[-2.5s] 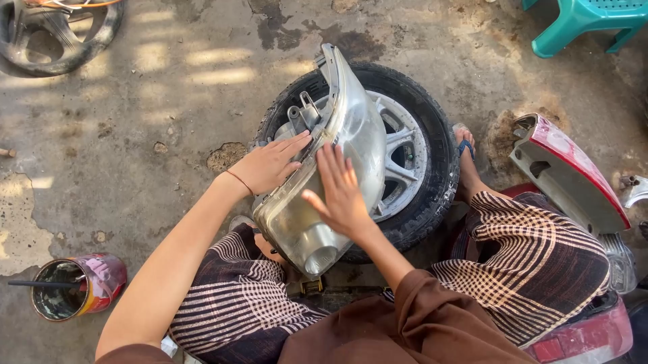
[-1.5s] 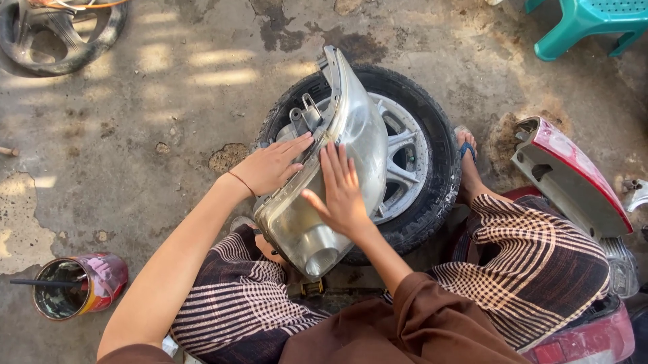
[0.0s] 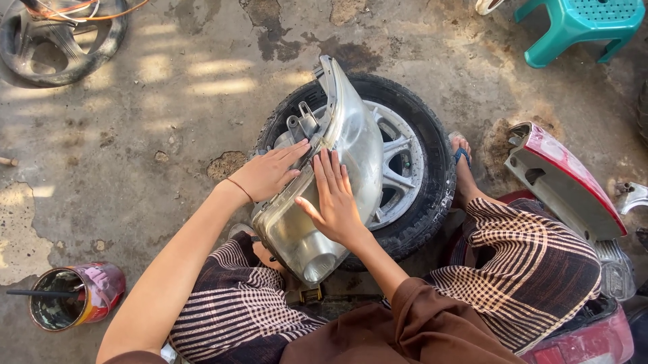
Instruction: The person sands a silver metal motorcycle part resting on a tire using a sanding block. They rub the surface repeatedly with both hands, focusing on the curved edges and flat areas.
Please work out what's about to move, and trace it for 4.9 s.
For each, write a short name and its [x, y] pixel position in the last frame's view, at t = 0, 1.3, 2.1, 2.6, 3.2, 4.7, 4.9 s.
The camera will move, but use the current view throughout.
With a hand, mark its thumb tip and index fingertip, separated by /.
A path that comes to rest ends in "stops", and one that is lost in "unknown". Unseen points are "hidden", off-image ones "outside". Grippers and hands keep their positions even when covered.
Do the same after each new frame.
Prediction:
right hand: [295, 201]/[315, 158] [296, 189]/[318, 149] [297, 198]/[313, 157] [295, 201]/[313, 159] [298, 194]/[319, 154] [298, 178]/[318, 140] [308, 153]/[332, 119]

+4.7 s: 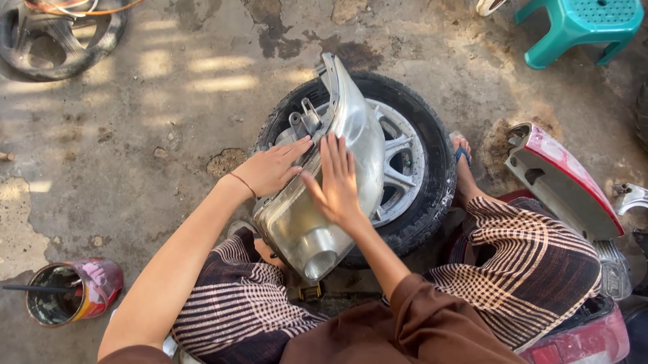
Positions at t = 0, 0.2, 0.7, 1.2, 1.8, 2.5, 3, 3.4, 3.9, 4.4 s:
right hand: [301, 174]/[321, 137] [311, 149]/[335, 116] [332, 137]/[350, 112] [324, 150]/[347, 120] [309, 168]/[334, 132] [311, 159]/[332, 124] [309, 161]/[329, 126] [305, 166]/[323, 130] [306, 174]/[327, 137] [298, 183]/[316, 144]

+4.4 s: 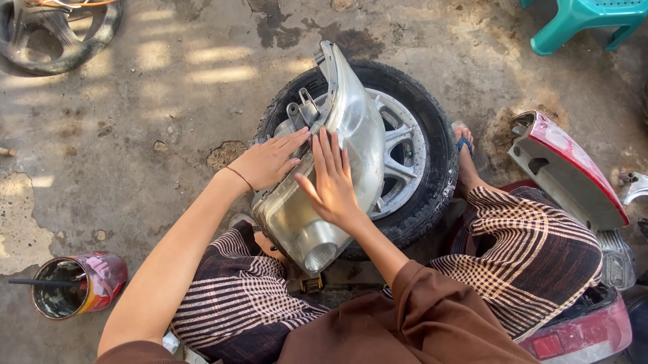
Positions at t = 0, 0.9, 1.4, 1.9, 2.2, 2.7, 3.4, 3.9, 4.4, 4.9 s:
small dark sanding block: hidden hidden hidden [301, 196] [307, 191] [317, 183] [342, 172] [331, 176] [336, 149] [329, 144]
left hand: [298, 161]/[313, 135] [297, 161]/[310, 135] [297, 164]/[309, 138] [295, 171]/[300, 145] [298, 173]/[295, 150] [324, 155]/[300, 161] [315, 164]/[294, 143] [315, 169]/[289, 147] [296, 169]/[291, 150] [288, 173]/[288, 152]
right hand: [295, 177]/[313, 136] [306, 172]/[329, 135] [321, 137]/[345, 108] [274, 232]/[294, 193] [313, 178]/[334, 144] [287, 217]/[310, 179] [313, 194]/[340, 164] [300, 203]/[327, 171] [300, 178]/[328, 139] [323, 125]/[337, 95]

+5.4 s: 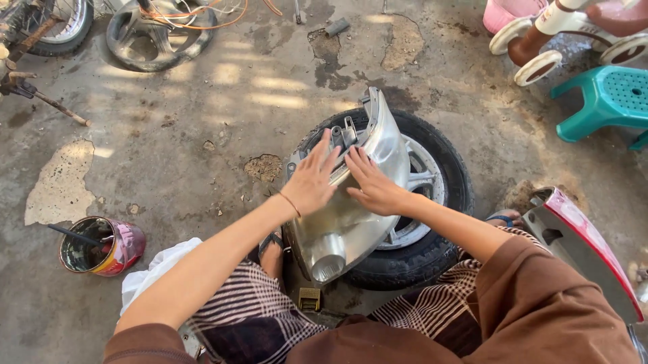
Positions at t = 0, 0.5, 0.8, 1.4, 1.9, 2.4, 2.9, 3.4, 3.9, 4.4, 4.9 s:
silver headlight assembly: [346, 190] [353, 178] stops
small dark sanding block: [354, 157] [358, 161] [360, 164] [368, 174] [365, 165] [309, 187] [372, 156] [345, 173] [323, 186] [376, 156] [348, 171]
left hand: [333, 183]/[340, 144] [360, 205]/[367, 166] [362, 199]/[369, 163] [359, 217]/[378, 186] [354, 208]/[377, 168] [323, 211]/[317, 185] [390, 188]/[377, 154] [378, 210]/[351, 173] [360, 218]/[327, 186] [400, 197]/[381, 155] [382, 207]/[353, 170]
right hand: [347, 192]/[344, 157] [368, 180]/[342, 151] [372, 169]/[363, 137] [381, 150]/[368, 136] [379, 157]/[368, 140] [374, 173]/[372, 144] [389, 155]/[375, 140] stops

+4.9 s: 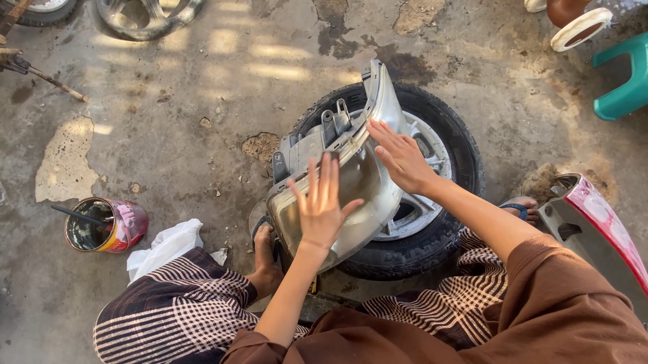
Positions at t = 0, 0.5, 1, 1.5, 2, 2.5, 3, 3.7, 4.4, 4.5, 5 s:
small dark sanding block: [330, 162] [317, 170] [362, 141] [334, 164] [316, 176] [366, 140] [304, 189] [309, 184] [325, 167] [312, 181] [357, 153]
left hand: [367, 202]/[336, 161] [355, 211]/[323, 171] [389, 184]/[368, 138] [367, 204]/[339, 162] [355, 209]/[322, 175] [392, 184]/[370, 138] [336, 221]/[308, 187] [337, 220]/[312, 181] [357, 203]/[330, 165] [340, 214]/[316, 179] [379, 193]/[359, 151]
right hand: [376, 148]/[363, 128] [377, 146]/[362, 126] [384, 137]/[366, 123] [380, 139]/[365, 125] [382, 133]/[365, 123] [379, 143]/[370, 124] [376, 144]/[368, 124] stops

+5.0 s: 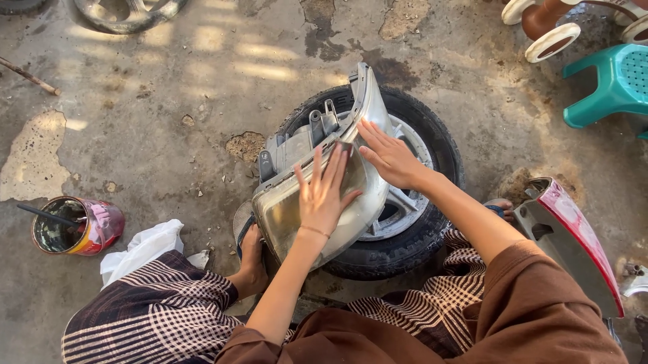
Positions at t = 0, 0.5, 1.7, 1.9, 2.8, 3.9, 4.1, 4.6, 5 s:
small dark sanding block: [343, 153] [338, 153] [320, 162] [300, 181] [314, 166] [347, 148] [298, 181] [348, 149] [295, 186]
left hand: [364, 193]/[345, 151] [364, 195]/[341, 152] [354, 200]/[324, 162] [337, 212]/[304, 178] [350, 204]/[318, 165] [366, 188]/[350, 145] [331, 212]/[304, 177] [367, 189]/[350, 147] [324, 218]/[300, 186]
right hand: [361, 148]/[354, 126] [358, 151]/[355, 127] [358, 154]/[354, 128] [357, 155]/[354, 127] [356, 159]/[357, 129] stops

